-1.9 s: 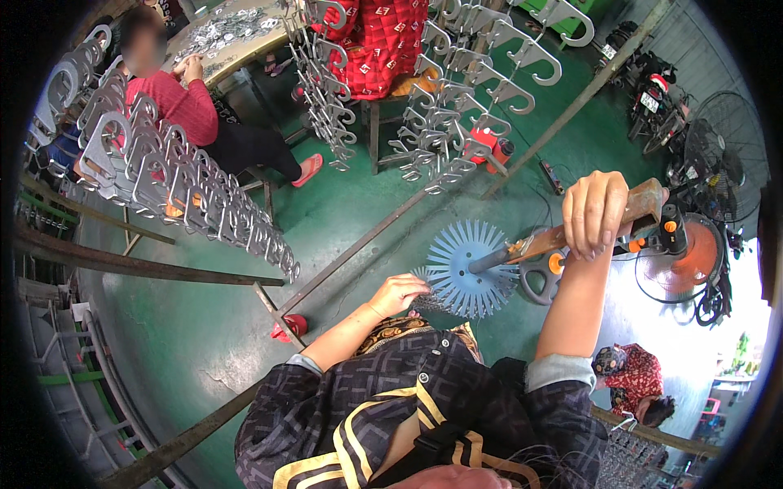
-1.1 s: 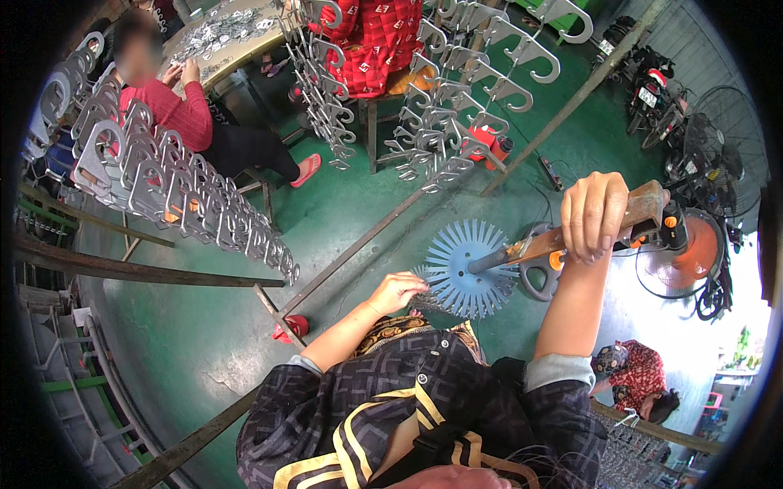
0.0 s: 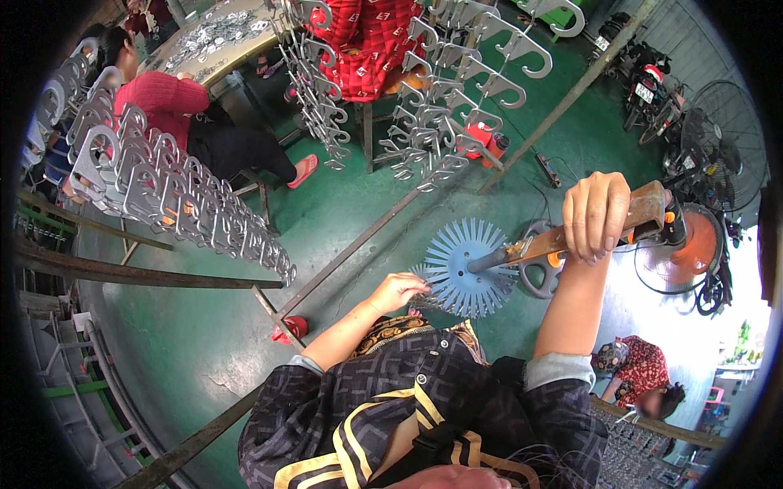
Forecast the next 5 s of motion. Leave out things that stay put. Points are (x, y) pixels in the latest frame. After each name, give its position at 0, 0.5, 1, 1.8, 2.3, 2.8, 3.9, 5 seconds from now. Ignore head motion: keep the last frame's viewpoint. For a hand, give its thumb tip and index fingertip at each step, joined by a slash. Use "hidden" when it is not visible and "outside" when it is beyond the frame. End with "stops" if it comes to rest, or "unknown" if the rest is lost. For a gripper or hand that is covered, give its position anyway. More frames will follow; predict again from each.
blue spoked disc rack with rusty handle: (487, 262) (487, 263) (489, 263) (492, 265) (477, 288) (478, 297) (491, 297) (507, 289)
string of flat metal hooks: hidden hidden hidden hidden (80, 273) (115, 228) (143, 267) (409, 288)
left hand: (421, 292)/(426, 288) (413, 289)/(420, 285) (407, 283)/(414, 279) (412, 286)/(421, 281) (255, 369)/(250, 362) unknown
right hand: (668, 189)/(612, 244) (643, 220)/(610, 245) (661, 199)/(610, 245) (667, 190)/(607, 246) (656, 186)/(604, 240) (652, 176)/(598, 232) (661, 186)/(608, 239) (632, 225)/(607, 251)

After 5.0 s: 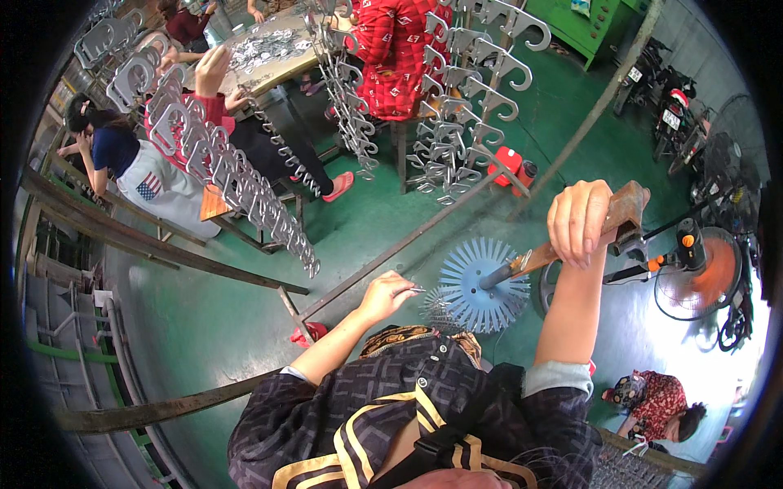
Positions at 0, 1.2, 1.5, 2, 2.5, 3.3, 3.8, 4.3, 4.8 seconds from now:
blue spoked disc rack with rusty handle: (495, 279) (487, 285) (486, 294) (496, 300) (496, 300) (494, 286) (487, 278) (486, 272) (487, 270)
string of flat metal hooks: hidden hidden hidden (150, 141) (147, 136) (295, 247) (401, 283) (429, 299) (434, 302)
left hand: (414, 295)/(414, 286) (421, 311)/(426, 296) (302, 245)/(294, 238) unknown
right hand: (615, 219)/(594, 247) (625, 213)/(594, 249) (635, 194)/(591, 244) (639, 183)/(592, 244) (641, 181)/(592, 245) (638, 190)/(597, 247) (643, 180)/(593, 250) (620, 197)/(595, 241) (622, 205)/(597, 245)

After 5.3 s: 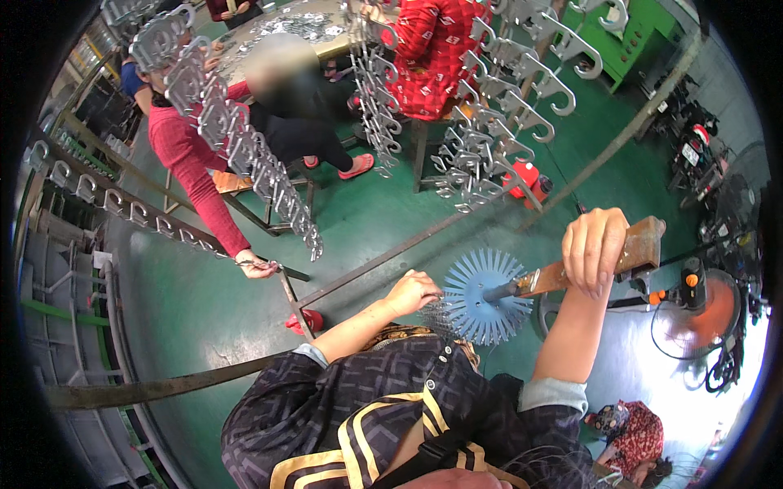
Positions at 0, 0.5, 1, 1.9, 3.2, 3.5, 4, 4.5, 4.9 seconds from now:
blue spoked disc rack with rusty handle: (499, 292) (497, 309) (502, 317) (505, 313) (502, 312) (503, 314) (504, 316) (502, 325) (501, 326)
string of flat metal hooks: hidden (187, 120) (214, 127) (195, 161) (192, 157) (192, 156) (193, 155) (193, 171) (230, 212)
left hand: (435, 301)/(437, 294) (294, 202)/(286, 197) unknown
right hand: (650, 233)/(608, 281) (638, 247)/(608, 276) (644, 235)/(605, 276) (652, 229)/(609, 273) (655, 219)/(607, 270) (654, 227)/(609, 273) (659, 220)/(607, 274) (665, 230)/(605, 277) (667, 262)/(599, 278)

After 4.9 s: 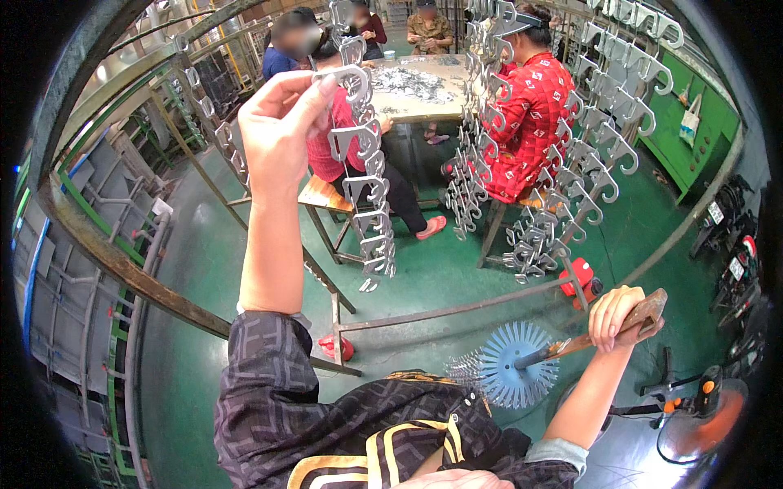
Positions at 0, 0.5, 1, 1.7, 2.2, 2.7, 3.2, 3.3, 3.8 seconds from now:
blue spoked disc rack with rusty handle: (529, 361) (525, 361) (517, 361) (507, 353) (505, 344) (511, 335) (514, 328) stops
string of flat metal hooks: (363, 202) (397, 241) (461, 263) (490, 278) (504, 273) (507, 266) (515, 265) (511, 265) (509, 271)
left hand: (328, 83)/(324, 79) (397, 162)/(392, 154) (468, 217)/(465, 210) (518, 236)/(518, 228) (525, 240)/(525, 231) (417, 222)/(403, 222) (382, 229)/(374, 230) (380, 228)/(373, 229) (376, 226)/(369, 227)
right hand: (672, 323)/(615, 333) (655, 341)/(594, 305) (623, 342)/(560, 265) (598, 334)/(539, 248) (597, 325)/(544, 244) (606, 324)/(558, 243) stops

